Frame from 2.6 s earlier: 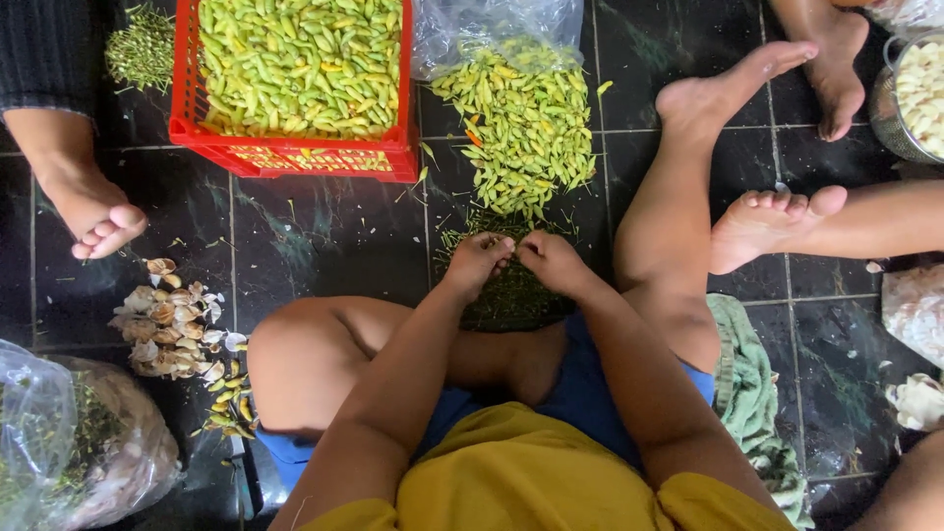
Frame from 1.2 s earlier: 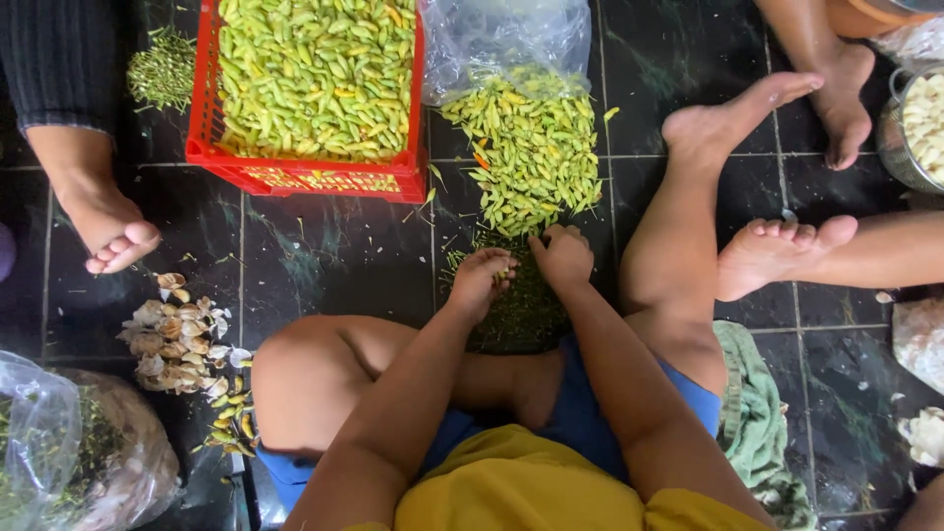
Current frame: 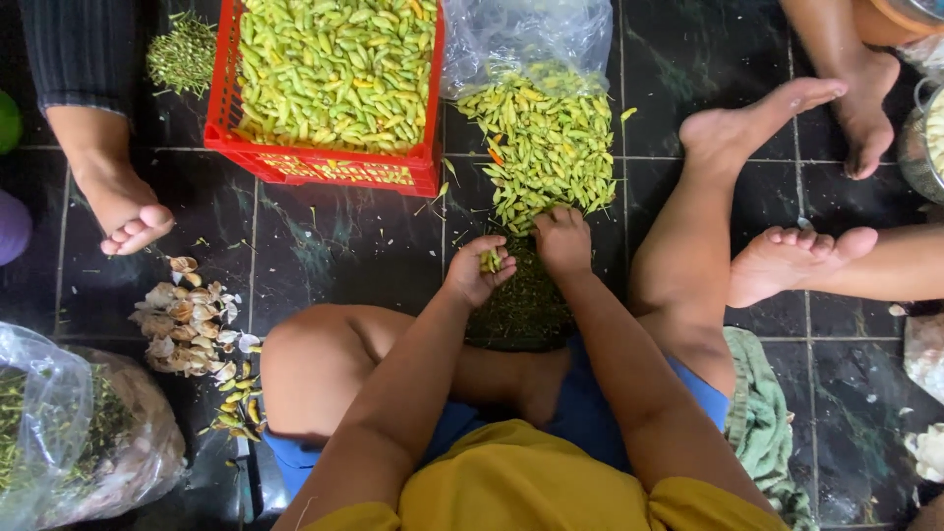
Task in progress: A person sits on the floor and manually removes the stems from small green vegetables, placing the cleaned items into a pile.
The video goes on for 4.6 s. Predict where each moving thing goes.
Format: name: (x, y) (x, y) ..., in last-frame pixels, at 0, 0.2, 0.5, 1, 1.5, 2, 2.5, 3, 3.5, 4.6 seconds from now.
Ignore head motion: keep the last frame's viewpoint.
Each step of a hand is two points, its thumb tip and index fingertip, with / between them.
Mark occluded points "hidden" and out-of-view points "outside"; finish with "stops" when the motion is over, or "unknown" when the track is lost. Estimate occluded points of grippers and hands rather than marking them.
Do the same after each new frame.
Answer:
handful of small green chilies: (491, 261) (489, 263) (503, 258) (502, 264) (501, 272) (498, 266) (504, 258) (474, 212) hidden hidden
left hand: (500, 238)/(499, 240) (499, 237)/(497, 241) (515, 240)/(513, 237) (518, 245)/(521, 245) (518, 257)/(515, 257) (512, 242)/(510, 249) (524, 260)/(517, 253) (478, 185)/(480, 185) (497, 155)/(502, 143) (505, 281)/(508, 275)
right hand: (532, 231)/(538, 221) (530, 232)/(537, 231) (527, 244)/(530, 243) (525, 249)/(520, 252) (528, 261)/(525, 260) (519, 254)/(519, 249) (531, 251)/(536, 245) (554, 260)/(551, 249) (553, 229)/(551, 233) (554, 256)/(552, 254)

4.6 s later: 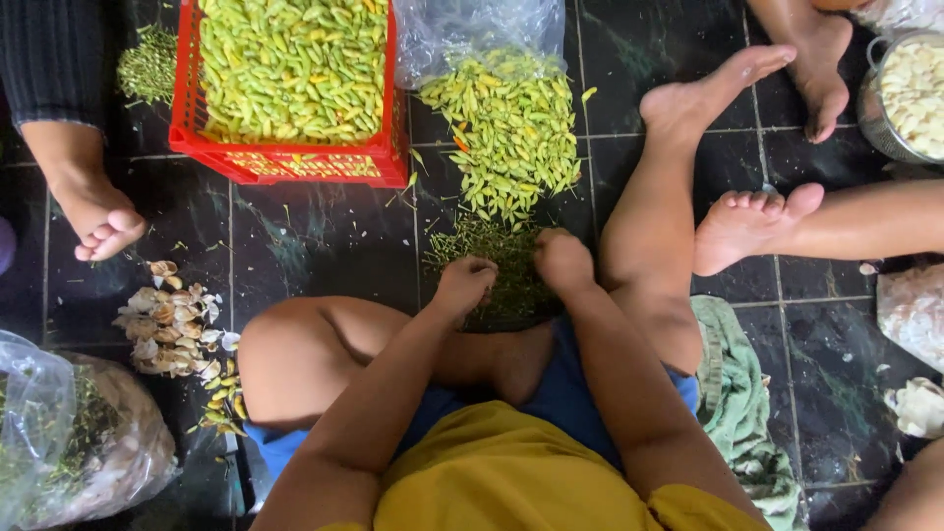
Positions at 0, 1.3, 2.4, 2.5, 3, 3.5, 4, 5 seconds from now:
handful of small green chilies: hidden hidden hidden hidden (499, 280) (484, 250) (501, 272) (489, 261)
left hand: (492, 278)/(496, 271) (496, 265)/(501, 264) (491, 249)/(495, 255) (486, 244)/(494, 249) (507, 258)/(508, 262) (498, 243)/(490, 247) (510, 250)/(508, 263) (487, 244)/(492, 246)
right hand: (542, 250)/(541, 248) (536, 236)/(535, 229) (541, 270)/(539, 278) (554, 254)/(555, 263) (535, 206)/(544, 201) (506, 257)/(506, 253) (524, 198)/(535, 192) (508, 220)/(527, 223)

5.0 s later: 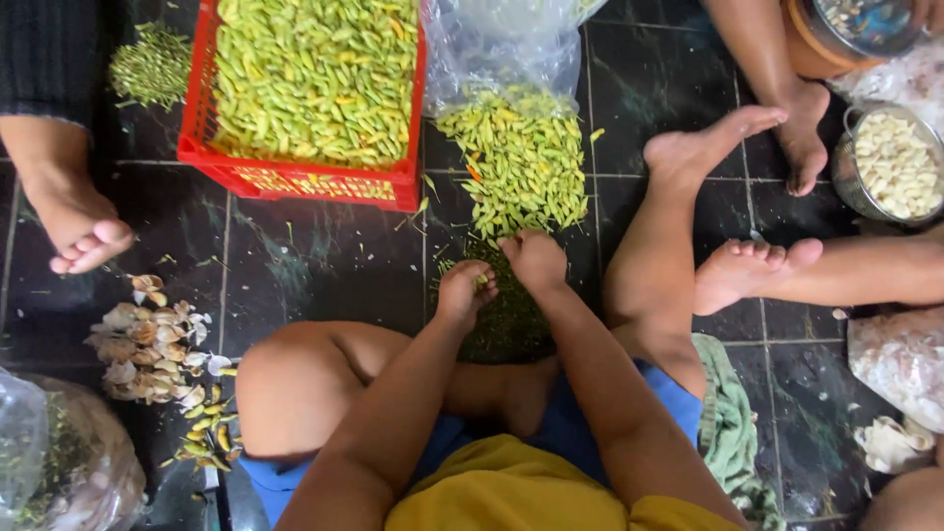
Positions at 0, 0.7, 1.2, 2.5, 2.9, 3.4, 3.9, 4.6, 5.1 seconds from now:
small green chili: hidden hidden hidden hidden hidden (542, 231) (518, 241) hidden hidden
left hand: (482, 263)/(485, 265) (508, 268)/(505, 267) (489, 263)/(491, 258) (500, 268)/(503, 267) (508, 269)/(500, 274) (494, 272)/(499, 268) (504, 263)/(497, 262) (486, 263)/(488, 258) (514, 279)/(500, 272)
right hand: (503, 239)/(519, 243) (531, 280)/(542, 284) (516, 224)/(516, 223) (526, 239)/(532, 241) (510, 280)/(511, 274) (548, 247)/(551, 255) (520, 246)/(531, 245) (546, 251)/(540, 246) (513, 260)/(517, 259)

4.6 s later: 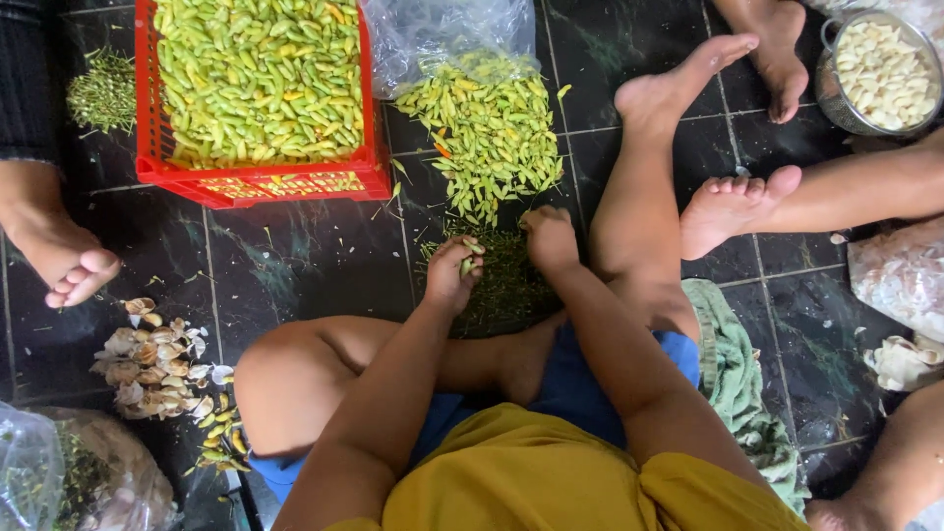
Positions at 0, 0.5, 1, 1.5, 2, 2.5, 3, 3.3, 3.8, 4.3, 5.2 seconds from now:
left hand: (469, 246)/(471, 240) (500, 259)/(488, 253) (488, 256)/(490, 253) (498, 253)/(486, 248) (490, 257)/(484, 258) (478, 251)/(484, 246) (457, 236)/(464, 242) (458, 236)/(468, 243) outside/(175, 11) (484, 275)/(479, 276) (471, 253)/(476, 254)
right hand: (530, 226)/(523, 222) (497, 239)/(501, 238) (528, 223)/(524, 212) (505, 242)/(506, 238) (498, 248)/(496, 253) (516, 229)/(523, 224) (494, 245)/(499, 237) (476, 249)/(475, 246) (502, 224)/(501, 232) (486, 214)/(497, 215) (483, 208)/(496, 201)

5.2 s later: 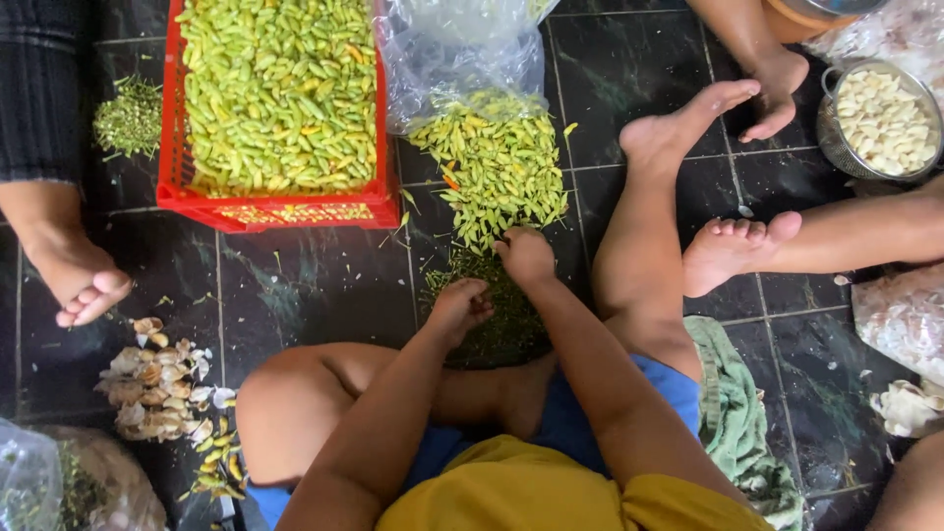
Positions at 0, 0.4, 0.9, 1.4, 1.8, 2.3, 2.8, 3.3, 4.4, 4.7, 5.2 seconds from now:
handful of small green chilies: hidden hidden hidden (470, 309) hidden hidden hidden hidden hidden (505, 298) (491, 298)
left hand: (481, 285)/(486, 285) (478, 265)/(482, 276) (478, 286)/(481, 284) (474, 285)/(477, 288) (491, 281)/(488, 283) (492, 299)/(485, 300) (481, 295)/(488, 295) (484, 281)/(481, 283) (507, 285)/(494, 282) (515, 299)/(514, 294) (494, 279)/(494, 282)
right hand: (495, 241)/(507, 235) (485, 275)/(485, 271) (548, 252)/(545, 264) (512, 253)/(504, 248) (522, 260)/(521, 260) (494, 288)/(493, 284) (493, 266)/(507, 263) (493, 288)/(488, 282) (501, 267)/(503, 270) (522, 280)/(527, 283) (510, 240)/(516, 236)

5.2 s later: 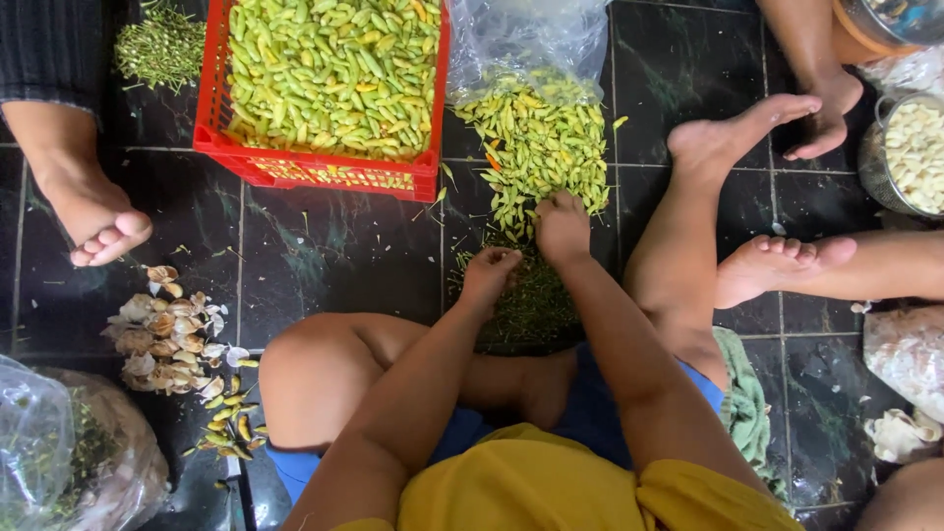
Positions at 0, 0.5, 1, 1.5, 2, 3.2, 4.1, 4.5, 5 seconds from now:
left hand: (516, 253)/(512, 255) (514, 255)/(516, 262) (503, 246)/(506, 249) (535, 278)/(532, 271) (502, 250)/(509, 248) (527, 275)/(520, 264) (534, 270)/(529, 272) (498, 241)/(499, 247) (524, 260)/(515, 257)
right hand: (534, 215)/(541, 211) (527, 270)/(529, 272) (532, 240)/(544, 244) (538, 266)/(541, 266) (530, 223)/(532, 214) (536, 256)/(539, 251) (538, 263)/(536, 267) (517, 226)/(514, 220) (524, 250)/(525, 256)

